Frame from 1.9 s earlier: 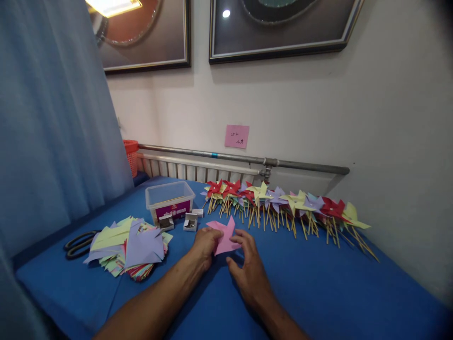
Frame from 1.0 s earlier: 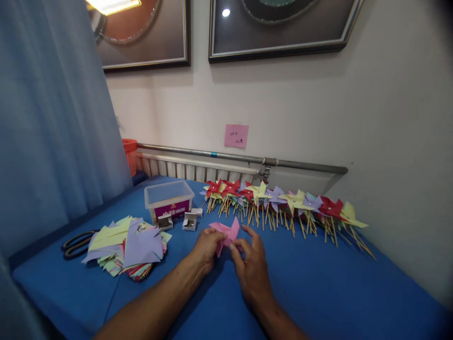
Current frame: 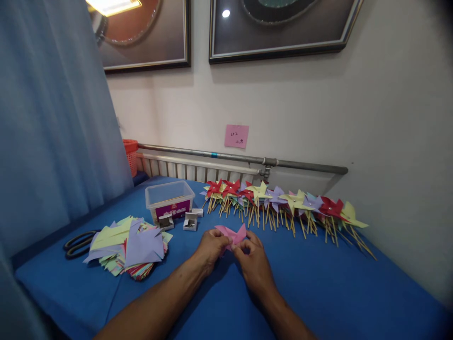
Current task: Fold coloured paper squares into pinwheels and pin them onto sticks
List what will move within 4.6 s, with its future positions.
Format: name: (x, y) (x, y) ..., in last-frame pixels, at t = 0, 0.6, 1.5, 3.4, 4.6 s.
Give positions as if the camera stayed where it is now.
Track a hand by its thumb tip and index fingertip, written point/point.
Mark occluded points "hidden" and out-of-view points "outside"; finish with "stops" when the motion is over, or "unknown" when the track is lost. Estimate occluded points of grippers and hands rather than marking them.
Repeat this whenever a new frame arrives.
pink paper pinwheel: (233, 238) (235, 244) (237, 244) (247, 239) (241, 241)
left hand: (233, 240)/(227, 242) (236, 244)/(227, 244) (237, 244)/(226, 245) (210, 242)/(214, 245) (234, 240)/(233, 244)
right hand: (234, 244)/(235, 253) (233, 241)/(234, 243) (234, 241)/(233, 241) (247, 236)/(248, 239) (240, 237)/(239, 237)

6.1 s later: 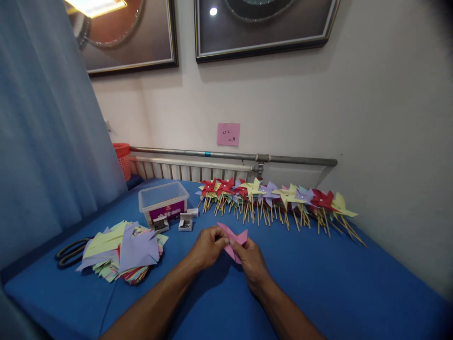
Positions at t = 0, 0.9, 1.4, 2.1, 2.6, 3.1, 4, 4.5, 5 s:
pink paper pinwheel: (233, 242) (232, 241) (232, 243) (232, 243) (231, 242) (228, 244) (227, 246) (226, 249) (227, 246)
left hand: (227, 239)/(226, 243) (225, 240)/(225, 245) (225, 240)/(225, 244) (225, 242)/(226, 242) (227, 233)/(221, 239) (232, 244)/(230, 244) (185, 195)/(187, 197) unknown
right hand: (228, 237)/(228, 238) (228, 239)/(228, 238) (227, 239)/(229, 241) (227, 239)/(228, 239) (229, 238)/(231, 239) (226, 241)/(229, 237) (226, 244)/(228, 245) (224, 247)/(227, 248) (226, 243)/(227, 242)

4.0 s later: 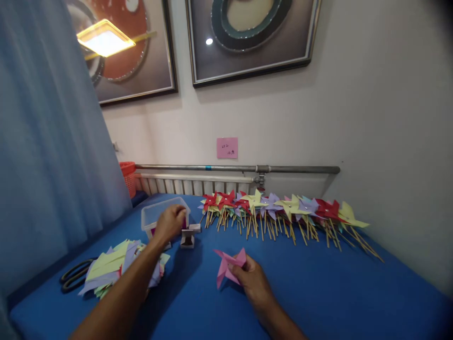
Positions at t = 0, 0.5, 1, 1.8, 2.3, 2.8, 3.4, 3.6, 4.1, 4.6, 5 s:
pink paper pinwheel: (229, 265) (228, 269) (230, 265) (238, 258) (238, 258) (237, 259) (235, 260) stops
right hand: (228, 263)/(231, 264) (227, 266)/(229, 267) (228, 262)/(230, 261) (235, 255)/(235, 252) (234, 256)/(235, 254) (235, 256)/(235, 252) (232, 258)/(234, 254) stops

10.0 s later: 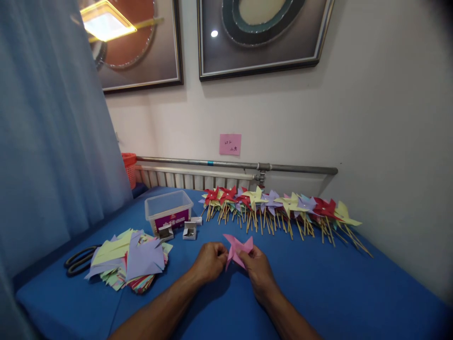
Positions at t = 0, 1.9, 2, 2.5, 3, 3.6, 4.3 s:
pink paper pinwheel: (237, 250) (253, 241) (253, 242) (239, 223) (242, 226) (239, 224) (243, 223)
thin wooden stick: hidden (233, 254) (234, 256) (229, 243) (236, 247) stops
left hand: (223, 256)/(225, 261) (226, 257)/(228, 261) (227, 261)/(229, 265) (226, 251)/(225, 254) (236, 257)/(231, 261) stops
right hand: (235, 247)/(235, 245) (251, 240)/(250, 239) (251, 239)/(252, 239) (242, 239)/(242, 246) (232, 247)/(236, 257) stops

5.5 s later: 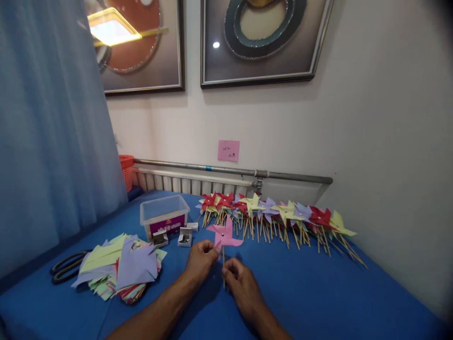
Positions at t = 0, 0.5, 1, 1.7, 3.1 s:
pink paper pinwheel: (224, 235) (223, 237) (223, 234) (221, 227) (238, 205)
thin wooden stick: (224, 262) (223, 262) (224, 260) (222, 252) (238, 223)
small metal thumbtack: (224, 235) (223, 236) (223, 234) (221, 227) (238, 204)
right hand: (221, 267)/(224, 275) (222, 267)/(224, 274) (223, 266)/(225, 272) (224, 268)/(224, 273) (240, 230)/(236, 234)

